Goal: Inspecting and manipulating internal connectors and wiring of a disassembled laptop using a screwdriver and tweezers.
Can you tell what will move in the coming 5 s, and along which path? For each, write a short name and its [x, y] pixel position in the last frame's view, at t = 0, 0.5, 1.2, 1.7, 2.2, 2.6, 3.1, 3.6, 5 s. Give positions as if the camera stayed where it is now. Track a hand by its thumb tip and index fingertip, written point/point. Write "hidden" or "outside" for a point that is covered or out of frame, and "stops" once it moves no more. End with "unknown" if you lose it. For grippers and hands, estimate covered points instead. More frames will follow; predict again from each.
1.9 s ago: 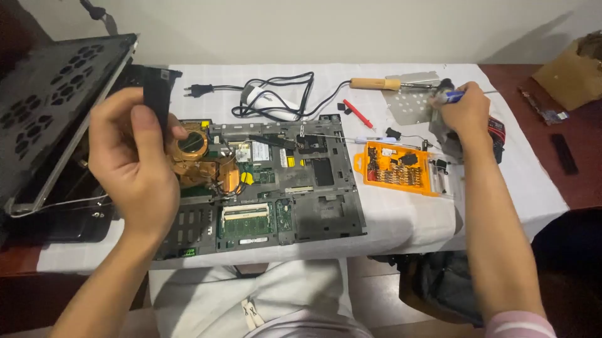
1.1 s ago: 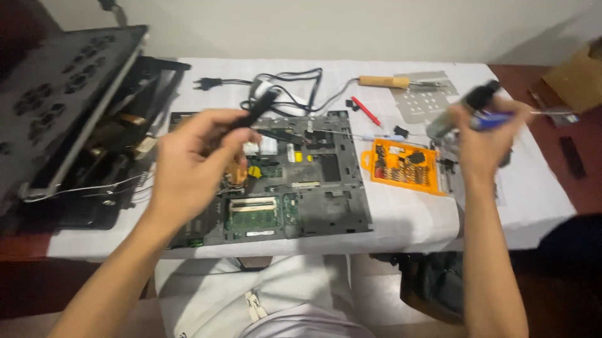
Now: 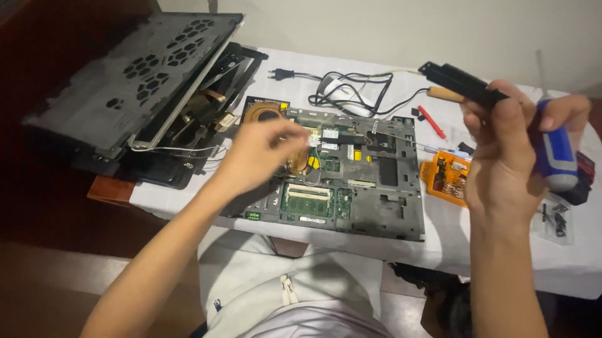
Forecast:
blue and gray screwdriver: [555, 148] [501, 162] [411, 174] [441, 134] [411, 154] [424, 144] [514, 150] [552, 162] [472, 178]
black laptop speaker module with wire: [468, 86] [440, 117] [380, 157] [379, 165] [379, 165] [379, 165] [379, 165] [379, 165] [393, 164]
black laptop speaker module with wire: [346, 139] [349, 139] [358, 141] [345, 145] [345, 150] [369, 140] [442, 141] [483, 140] [444, 154]
thin metal hinge rail: [419, 145] [419, 145] [419, 145] [462, 138] [482, 142] stops
left hand: [304, 144]/[309, 134] [342, 145]/[347, 126] [353, 152]/[352, 112] [336, 150]/[337, 138] [336, 156]/[339, 140] [355, 168]/[357, 149] [333, 154]/[348, 135] [310, 122]/[301, 121] [381, 161]/[394, 152]
right hand: [504, 102]/[544, 120] [449, 133]/[490, 141] [379, 167]/[404, 166] [435, 123]/[442, 125] [387, 146]/[400, 143] [379, 137]/[408, 133] [467, 133]/[502, 133] [500, 141]/[546, 142] [434, 164]/[465, 165]

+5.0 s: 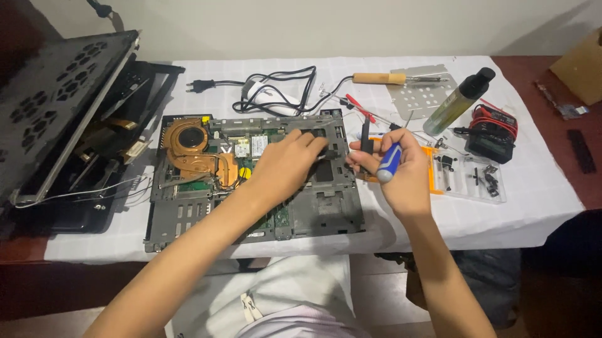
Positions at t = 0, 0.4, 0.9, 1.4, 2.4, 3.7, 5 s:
blue and gray screwdriver: [390, 160] [357, 133] [261, 116] [382, 118] [372, 124] [387, 97] [382, 102]
black laptop speaker module with wire: [323, 158] [176, 86] [192, 108] [323, 128] [340, 149] [325, 114] [346, 139]
black laptop speaker module with wire: [366, 139] [332, 125] [219, 173] [221, 168] [225, 159] stops
left hand: [310, 157]/[321, 146] [184, 85]/[179, 71] [191, 109]/[216, 96] [317, 124]/[319, 124] [340, 141]/[339, 129] [326, 125]/[322, 128] [337, 178]/[334, 176]
right hand: [353, 153]/[382, 147] [325, 129]/[343, 127] [252, 126]/[238, 120] [344, 131]/[368, 120] [347, 150]/[364, 126] [351, 109]/[368, 96] [354, 120]/[368, 107]

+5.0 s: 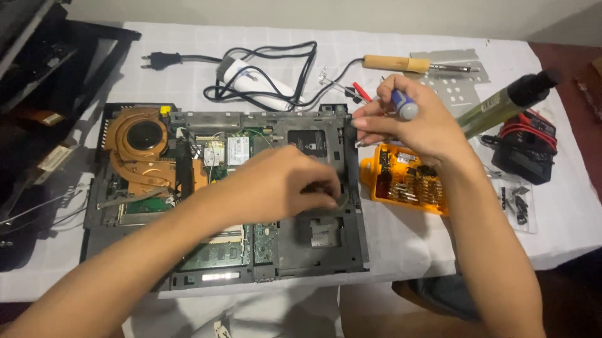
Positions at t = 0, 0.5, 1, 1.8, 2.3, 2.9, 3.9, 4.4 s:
blue and gray screwdriver: [402, 102] [401, 106] [396, 111] [399, 110] [388, 112] [383, 118] [389, 114] [393, 111]
left hand: [334, 208]/[330, 202] [330, 174]/[358, 164] [342, 190]/[356, 170] [341, 187]/[354, 169] [340, 179]/[349, 165] [344, 183]/[348, 166] [300, 168]/[351, 156] [341, 189]/[350, 163]
right hand: [360, 123]/[382, 107] [356, 127]/[384, 110] [354, 136]/[378, 119] [356, 131]/[384, 115] [349, 124]/[377, 111] [356, 124]/[373, 117] [350, 125]/[377, 114] [352, 118]/[379, 114]

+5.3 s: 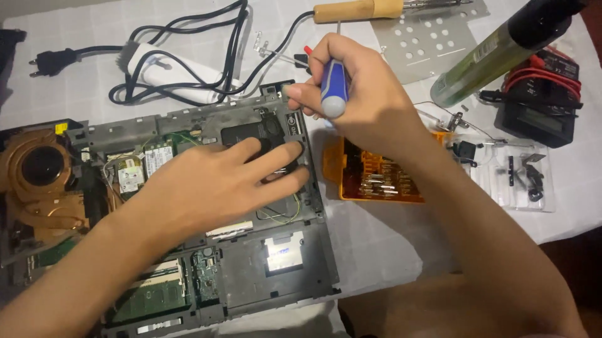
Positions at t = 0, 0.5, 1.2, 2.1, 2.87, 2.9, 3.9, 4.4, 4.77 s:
black laptop speaker module with wire: [276, 138] [274, 139] [295, 143] [297, 142] [298, 141] [299, 141] [294, 138] [298, 143] [300, 148]
left hand: [237, 166]/[291, 173] [227, 167]/[289, 173] [260, 169]/[302, 184] [278, 177]/[301, 177] [271, 173]/[307, 174] [273, 174]/[306, 174] [259, 161]/[307, 171] [272, 166]/[303, 160] [285, 168]/[297, 153]
right hand: [291, 89]/[318, 85] [293, 85]/[322, 81] [295, 85]/[324, 84] [292, 86]/[321, 84] [294, 86]/[322, 85] [293, 86]/[322, 86] [286, 93]/[311, 87] [285, 85]/[310, 80] [283, 78]/[306, 84]

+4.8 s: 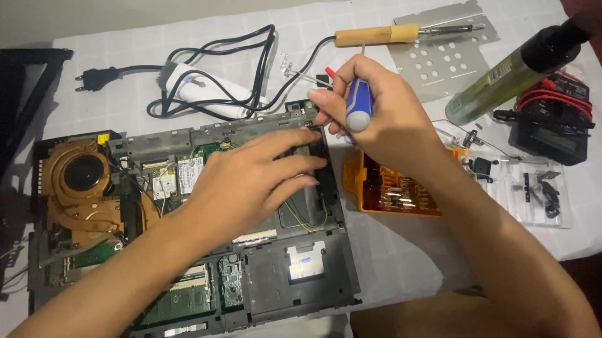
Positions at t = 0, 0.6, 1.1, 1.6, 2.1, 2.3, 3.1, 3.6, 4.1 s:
blue and gray screwdriver: [358, 103] [362, 100] [345, 123] [332, 149] [359, 138] [361, 140] [388, 133] [364, 147] [354, 151]
left hand: [311, 180]/[322, 166] [310, 183]/[317, 168] [325, 197]/[315, 176] [312, 194]/[319, 168] [63, 211]/[87, 179] outside outside outside outside
right hand: [313, 97]/[333, 103] [315, 92]/[332, 102] [303, 119]/[331, 113] [294, 138]/[323, 133] [321, 122]/[342, 114] [324, 127]/[337, 113] [348, 107]/[368, 116] [324, 134]/[342, 116] [307, 132]/[330, 123]

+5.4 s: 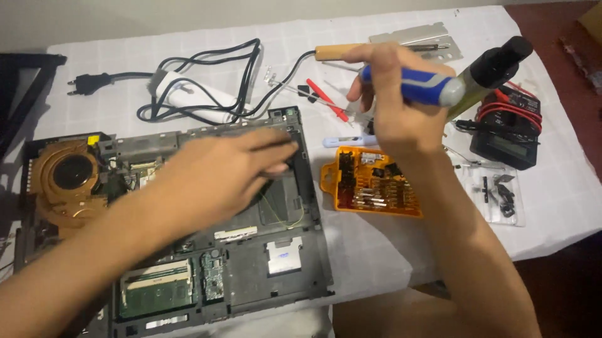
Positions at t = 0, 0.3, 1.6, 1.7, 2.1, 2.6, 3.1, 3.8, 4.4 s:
blue and gray screwdriver: [414, 84] [409, 88] [383, 107] [385, 103] [437, 68] [387, 65] [396, 63] [419, 65] [418, 65]
left hand: [273, 174]/[293, 149] [281, 180]/[294, 150] [304, 202]/[306, 172] [302, 201]/[291, 182] [302, 202]/[297, 177] [304, 203]/[303, 171] [245, 147]/[265, 130] [322, 150]/[324, 161] [333, 148]/[324, 162]
right hand: [380, 54]/[346, 61] [375, 50]/[346, 66] [329, 86]/[314, 99] [332, 84]/[315, 96] [417, 37]/[363, 91] [342, 83]/[365, 118] [362, 57]/[345, 89] [386, 53]/[369, 67] [386, 50]/[368, 67]

